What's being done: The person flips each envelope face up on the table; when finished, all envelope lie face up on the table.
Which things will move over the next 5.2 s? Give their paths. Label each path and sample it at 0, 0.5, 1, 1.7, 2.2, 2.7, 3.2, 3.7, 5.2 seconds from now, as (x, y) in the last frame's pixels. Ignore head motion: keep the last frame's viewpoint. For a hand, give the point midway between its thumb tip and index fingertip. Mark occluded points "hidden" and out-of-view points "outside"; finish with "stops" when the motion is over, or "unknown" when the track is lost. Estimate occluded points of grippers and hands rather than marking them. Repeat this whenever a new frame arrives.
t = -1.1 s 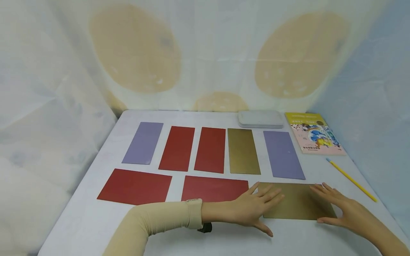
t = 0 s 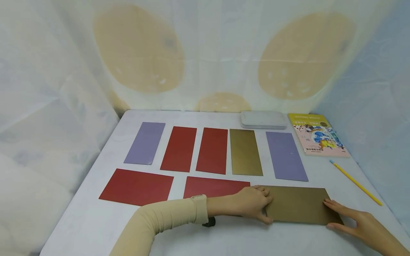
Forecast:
gold envelope: (300, 205) (304, 204) (305, 205) (299, 198) (300, 192) (300, 187) (299, 191) (300, 201) (299, 207)
left hand: (272, 211) (276, 207) (279, 209) (279, 200) (277, 188) (274, 182) (272, 184) (271, 190) (266, 195)
right hand: (325, 213) (336, 211) (343, 206) (341, 196) (339, 188) (340, 182) (333, 182) (329, 190) (323, 196)

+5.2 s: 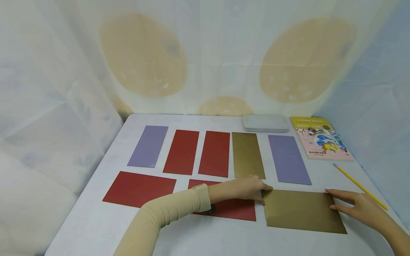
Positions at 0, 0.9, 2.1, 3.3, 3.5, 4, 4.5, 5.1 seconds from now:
left hand: (269, 198) (269, 202) (218, 205) (194, 204) (195, 203) (194, 203) (191, 202) (190, 198)
right hand: (327, 199) (325, 205) (277, 194) (245, 203) (246, 202) (245, 202) (245, 202) (249, 203)

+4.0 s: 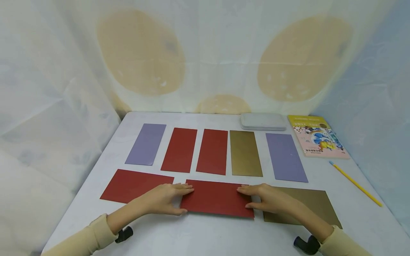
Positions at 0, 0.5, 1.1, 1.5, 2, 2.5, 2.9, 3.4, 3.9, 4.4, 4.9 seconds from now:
red envelope: (218, 198) (217, 197) (215, 193) (215, 189) (215, 184) (215, 179) (216, 183) (217, 192) (218, 200) stops
left hand: (191, 201) (188, 199) (188, 195) (187, 191) (187, 179) (187, 173) (188, 173) (189, 181) (191, 186) (192, 186) (190, 201)
right hand: (242, 200) (242, 200) (246, 200) (246, 192) (245, 181) (244, 173) (244, 175) (244, 183) (244, 191) (244, 192) (246, 204)

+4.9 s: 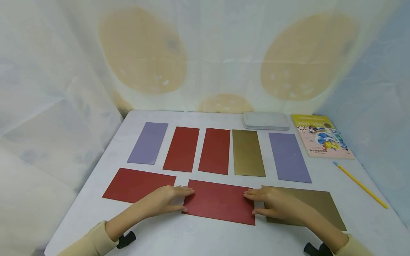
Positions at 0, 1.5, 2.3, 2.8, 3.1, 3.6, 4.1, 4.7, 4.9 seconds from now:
left hand: (192, 201) (182, 198) (153, 190) (135, 189) (123, 191) (122, 191) (121, 191) (118, 190) (118, 189)
right hand: (249, 205) (244, 195) (201, 190) (179, 189) (167, 190) (159, 191) stops

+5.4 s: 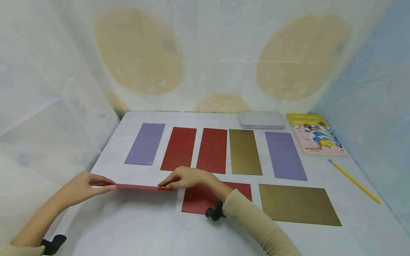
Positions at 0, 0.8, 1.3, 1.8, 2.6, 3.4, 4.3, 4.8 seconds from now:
red envelope: (138, 187) (142, 182) (143, 178) (143, 176) (144, 184) (143, 192) stops
left hand: (115, 186) (117, 177) (121, 172) (120, 170) (123, 172) (127, 179) (131, 191) (130, 191)
right hand: (164, 186) (164, 185) (167, 175) (168, 170) (170, 174) (172, 181) (178, 190) (176, 194)

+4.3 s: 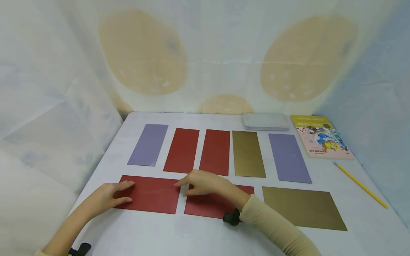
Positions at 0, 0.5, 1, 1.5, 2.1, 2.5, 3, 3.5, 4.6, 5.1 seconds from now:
left hand: (133, 192) (133, 192) (131, 187) (131, 171) (140, 158) (141, 157) (142, 157) (143, 158) (147, 158) (149, 158)
right hand: (181, 191) (179, 196) (179, 194) (172, 176) (157, 159) (157, 158) (155, 158) (156, 152) (155, 135) (154, 133)

